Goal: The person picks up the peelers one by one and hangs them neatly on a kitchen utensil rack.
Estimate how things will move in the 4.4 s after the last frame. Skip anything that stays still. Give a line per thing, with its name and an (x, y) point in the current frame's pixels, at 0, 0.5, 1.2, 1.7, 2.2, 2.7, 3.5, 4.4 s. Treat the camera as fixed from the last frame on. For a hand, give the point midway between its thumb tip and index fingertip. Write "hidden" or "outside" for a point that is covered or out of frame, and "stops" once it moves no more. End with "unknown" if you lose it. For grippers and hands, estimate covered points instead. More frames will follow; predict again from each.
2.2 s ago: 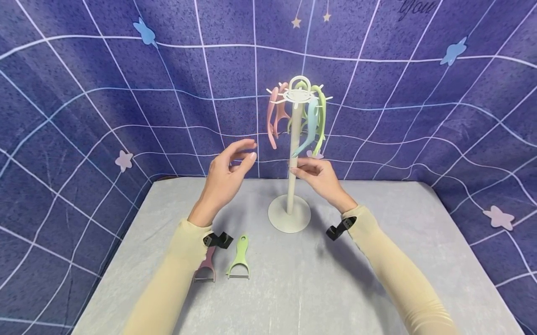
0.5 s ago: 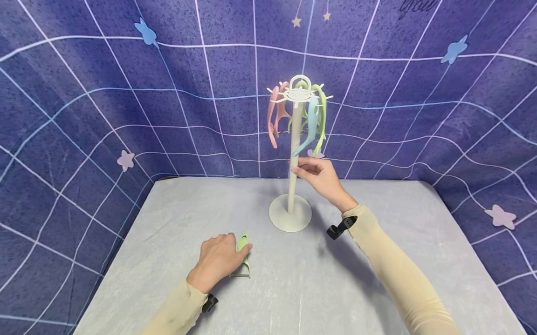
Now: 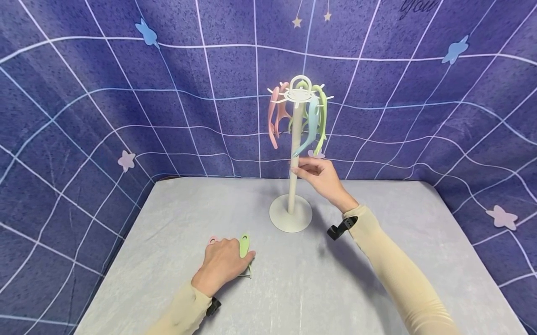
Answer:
green peeler: (243, 252) (244, 252) (245, 251) (243, 238) (245, 225) (247, 210) (251, 184) (260, 146)
left hand: (239, 256) (236, 258) (235, 257) (236, 244) (238, 230) (241, 216) (247, 191) (256, 155)

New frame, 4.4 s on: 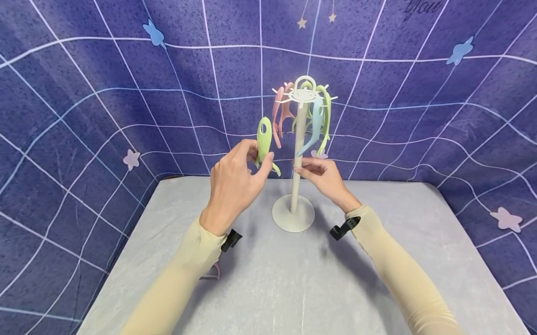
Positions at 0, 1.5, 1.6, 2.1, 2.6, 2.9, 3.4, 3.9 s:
green peeler: (264, 146) (281, 126) stops
left hand: (261, 154) (275, 135) (274, 135) (264, 141) (250, 175) (247, 197) (240, 217) (218, 232)

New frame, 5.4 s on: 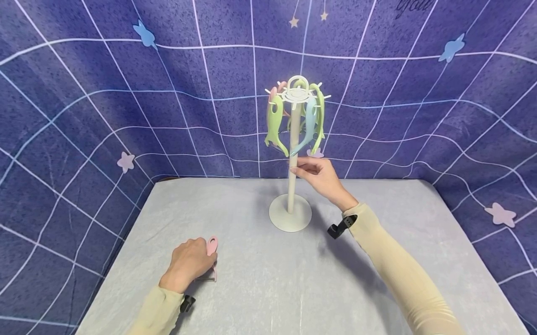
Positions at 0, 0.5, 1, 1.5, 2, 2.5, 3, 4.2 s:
pink peeler: (211, 254) (217, 245) (223, 223) (237, 199) (265, 170) (282, 138) (288, 133) (288, 133)
left hand: (204, 255) (208, 245) (224, 223) (247, 199) (265, 174) (278, 145) (285, 138) (283, 139)

